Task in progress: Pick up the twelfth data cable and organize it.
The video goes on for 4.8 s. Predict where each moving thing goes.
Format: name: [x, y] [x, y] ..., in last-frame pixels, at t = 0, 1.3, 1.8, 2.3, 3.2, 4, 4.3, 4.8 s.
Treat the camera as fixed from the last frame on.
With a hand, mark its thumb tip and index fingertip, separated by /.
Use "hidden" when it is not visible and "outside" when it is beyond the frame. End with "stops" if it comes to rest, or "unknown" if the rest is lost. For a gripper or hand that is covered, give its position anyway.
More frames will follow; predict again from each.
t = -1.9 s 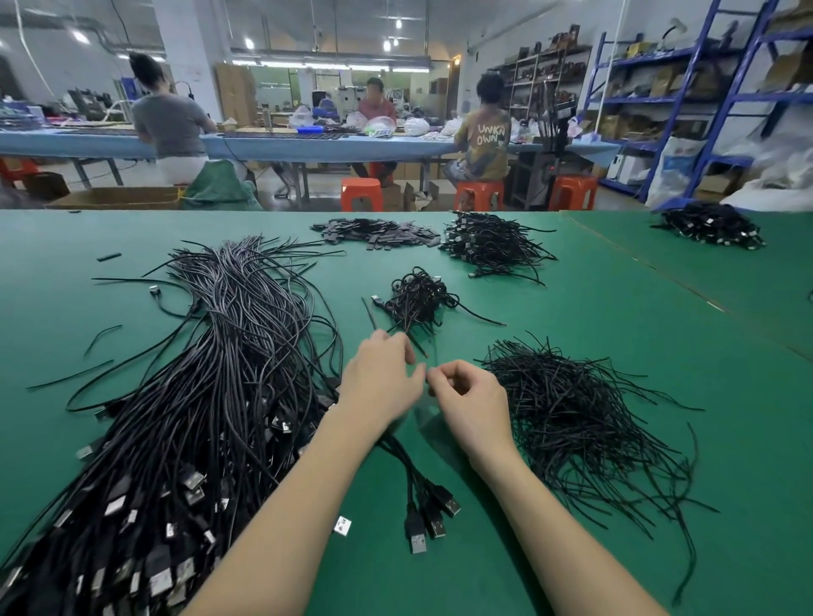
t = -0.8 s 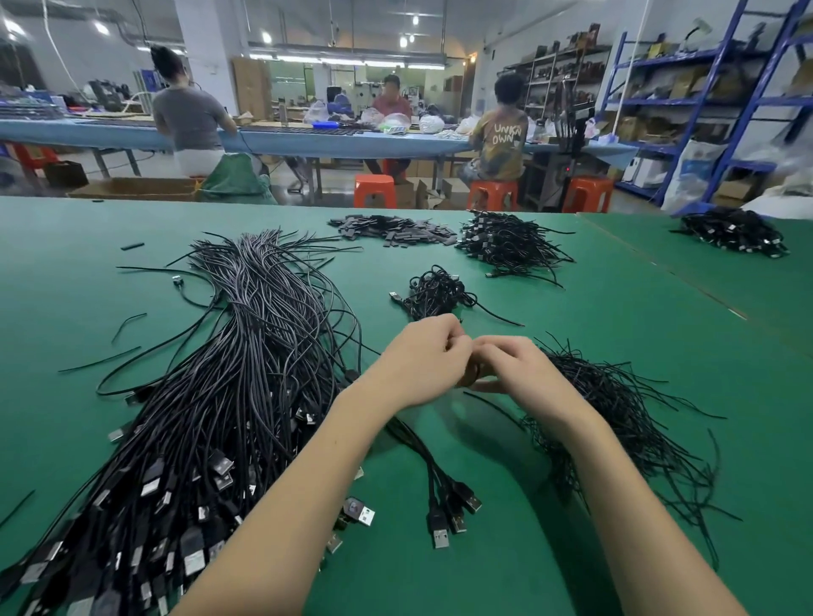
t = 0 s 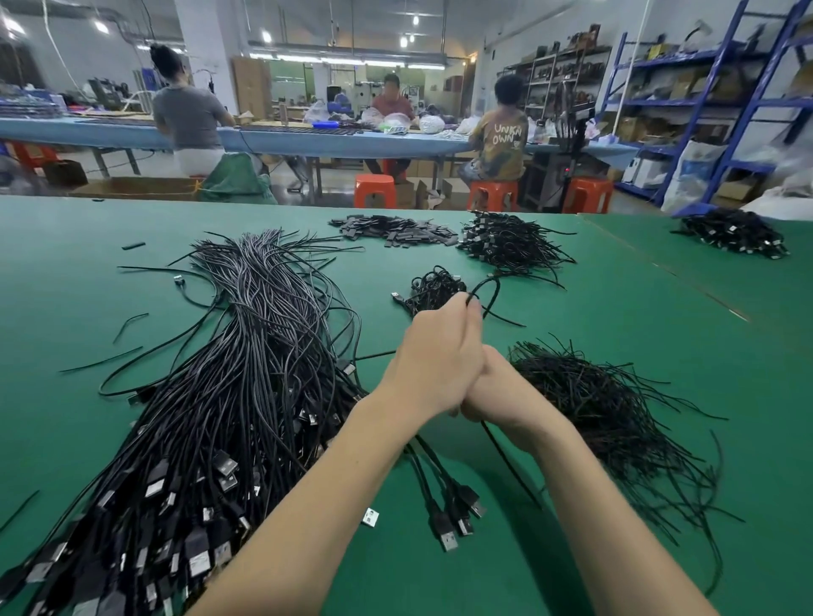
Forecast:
black USB data cable: [486, 305] [443, 313] [492, 329] [502, 326] [467, 337] [526, 305] [485, 355] [453, 380]
left hand: [477, 299]/[469, 334] [352, 335]/[352, 334] [399, 290]/[365, 324] [479, 284]/[468, 312] [406, 300]/[411, 302] [445, 302]/[454, 365] [402, 299]/[411, 304] [467, 303]/[500, 304]
right hand: [453, 380]/[435, 384] [509, 270]/[487, 281] [460, 329]/[452, 321] [450, 317]/[451, 323] [509, 334]/[486, 342] [509, 282]/[490, 307] [495, 361]/[504, 380] [469, 330]/[497, 334]

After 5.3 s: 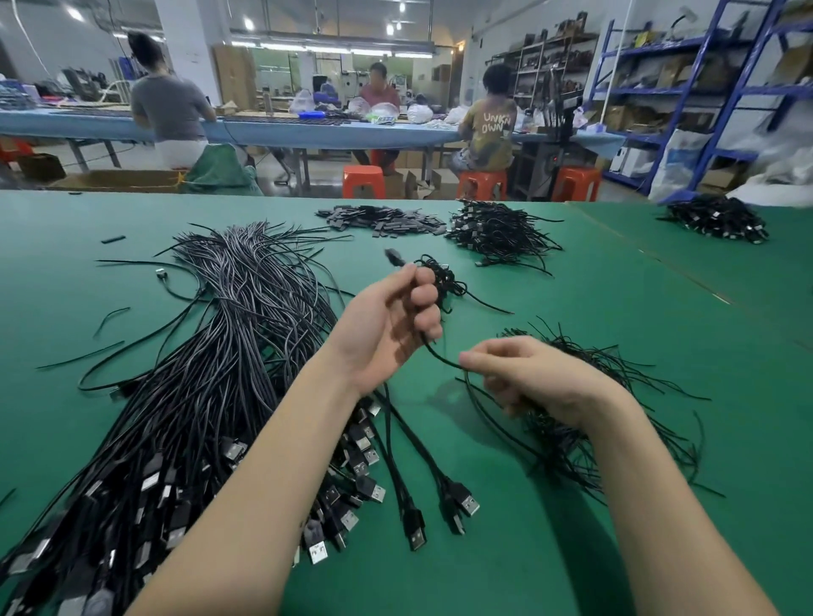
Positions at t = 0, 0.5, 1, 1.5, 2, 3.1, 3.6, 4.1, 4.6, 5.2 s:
black USB data cable: [441, 357] [429, 327] [415, 320] [419, 307] [425, 331] [425, 320] [444, 311] [471, 323] [465, 330] [439, 325]
left hand: [418, 265]/[431, 280] [421, 287]/[460, 295] [418, 280]/[444, 296] [405, 267]/[449, 268] [437, 307]/[460, 340] [426, 281]/[438, 307] [444, 312]/[447, 322] [465, 335]/[479, 334] [458, 335]/[474, 338] [424, 329]/[428, 314]
right hand: [457, 357]/[463, 375] [446, 322]/[438, 331] [439, 349]/[489, 362] [443, 373]/[439, 370] [498, 314]/[498, 303] [443, 304]/[446, 302] [459, 302]/[459, 298] [458, 301]/[468, 300] [466, 301]/[468, 308] [495, 388]/[502, 392]

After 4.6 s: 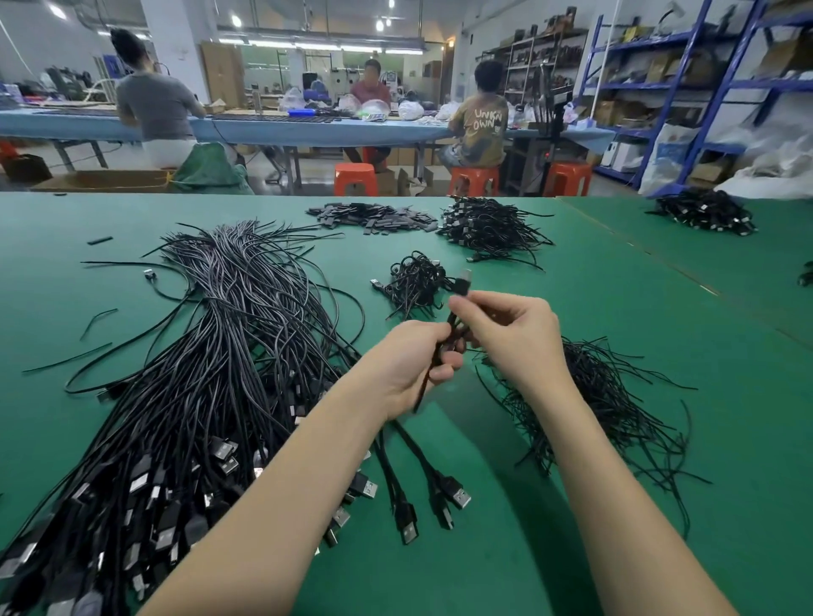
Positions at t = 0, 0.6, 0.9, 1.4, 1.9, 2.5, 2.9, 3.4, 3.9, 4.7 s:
black USB data cable: [455, 325] [430, 320] [430, 317] [437, 324] [431, 312] [469, 337] [430, 330] [415, 326] [426, 318] [424, 299]
black twist tie: hidden [468, 382] [430, 332] [439, 327] [446, 331] [460, 321] [436, 318] [436, 312] [440, 304] [431, 311]
left hand: [449, 330]/[464, 333] [415, 325]/[419, 310] [420, 329]/[441, 333] [431, 318]/[444, 333] [420, 312]/[437, 325] [460, 333]/[449, 340] [440, 327]/[433, 323] [433, 326]/[443, 318] [431, 295]/[441, 300] [427, 308]/[419, 286]
right hand: [456, 296]/[457, 303] [486, 383]/[493, 386] [432, 329]/[432, 335] [444, 327]/[440, 329] [449, 341]/[454, 337] [464, 319]/[493, 294] [445, 315]/[471, 300] [431, 310]/[443, 317] [448, 295]/[452, 304] [426, 316]/[429, 321]

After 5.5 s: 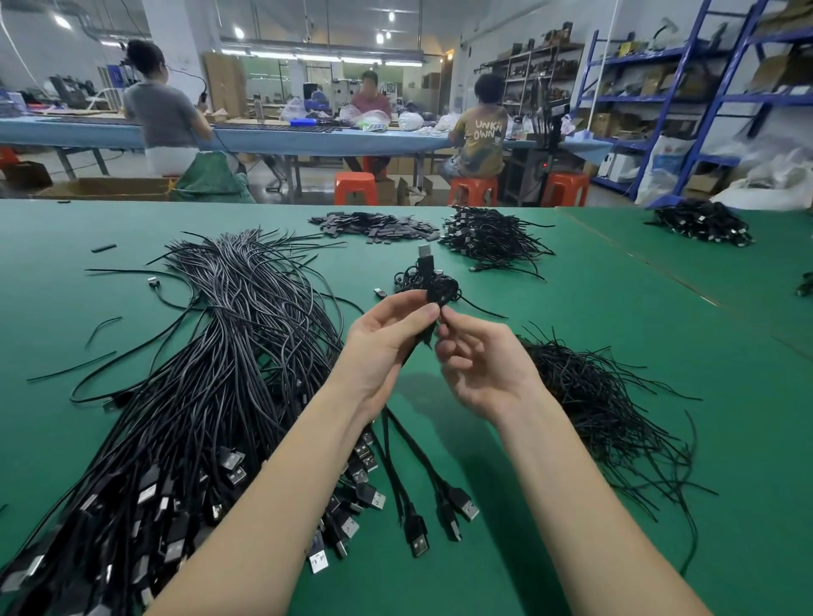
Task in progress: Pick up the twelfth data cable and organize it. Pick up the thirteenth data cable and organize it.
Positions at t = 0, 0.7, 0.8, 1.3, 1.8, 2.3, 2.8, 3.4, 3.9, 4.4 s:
black USB data cable: [431, 309] [420, 311] [423, 311] [412, 316] [410, 319] [417, 325] [442, 278] [434, 285] stops
black twist tie: [440, 316] [430, 318] [432, 319] [423, 320] [424, 318] [428, 322] hidden hidden hidden hidden
left hand: [435, 314]/[431, 296] [424, 311]/[421, 298] [425, 312]/[421, 297] [419, 314]/[413, 299] [417, 313]/[412, 299] [422, 315]/[418, 303] [445, 285]/[438, 274] [472, 307]/[450, 296] [397, 323]/[390, 325] [355, 363]/[326, 347]
right hand: [436, 315]/[438, 319] [432, 316]/[430, 322] [428, 321]/[430, 324] [430, 322]/[430, 319] [439, 311]/[437, 305] [436, 327]/[434, 323] [437, 336]/[426, 350] [431, 360]/[420, 382] [423, 365]/[417, 386] [419, 368]/[407, 384]

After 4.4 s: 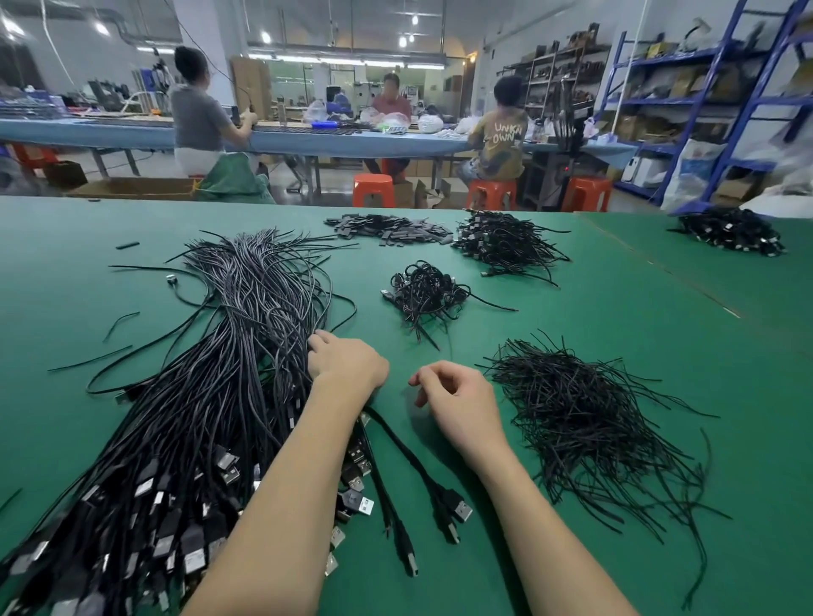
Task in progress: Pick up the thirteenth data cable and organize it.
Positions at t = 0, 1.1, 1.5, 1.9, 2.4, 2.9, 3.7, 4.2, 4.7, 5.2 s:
black USB data cable: hidden [344, 367] [333, 348] [350, 346] [397, 314] [466, 403] [444, 365] [498, 338] [438, 321] [438, 340]
right hand: [423, 373]/[410, 389] [366, 364]/[342, 364] [337, 361]/[338, 364] [377, 347]/[374, 343] [470, 264]/[455, 269] [459, 279]/[459, 295] [441, 392]/[445, 413] [502, 311]/[514, 297] [440, 335]/[448, 322] [474, 329]/[481, 308]

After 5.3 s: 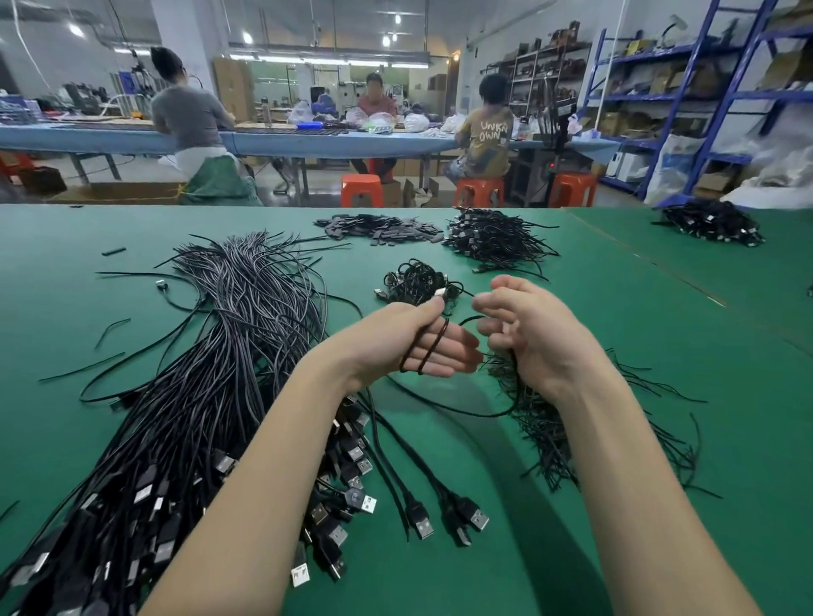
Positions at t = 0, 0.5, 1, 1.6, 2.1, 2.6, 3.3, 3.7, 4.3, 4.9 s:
black USB data cable: [438, 340] [405, 305] [438, 338] [396, 294] [419, 300] [431, 321] [446, 332] [446, 327] [455, 319] [482, 322]
left hand: [443, 292]/[475, 344] [378, 258]/[431, 265] [442, 297]/[463, 353] [376, 250]/[429, 255] [399, 250]/[439, 285] [424, 265]/[410, 311] [436, 284]/[443, 316] [443, 293]/[447, 315] [449, 316]/[450, 316] [476, 318]/[472, 318]
right hand: [474, 304]/[489, 285] [423, 359]/[428, 350] [462, 299]/[468, 297] [421, 366]/[424, 360] [443, 351]/[449, 338] [453, 297]/[433, 291] [456, 300]/[448, 298] [461, 309]/[455, 293] [467, 303]/[452, 296] [479, 293]/[482, 316]

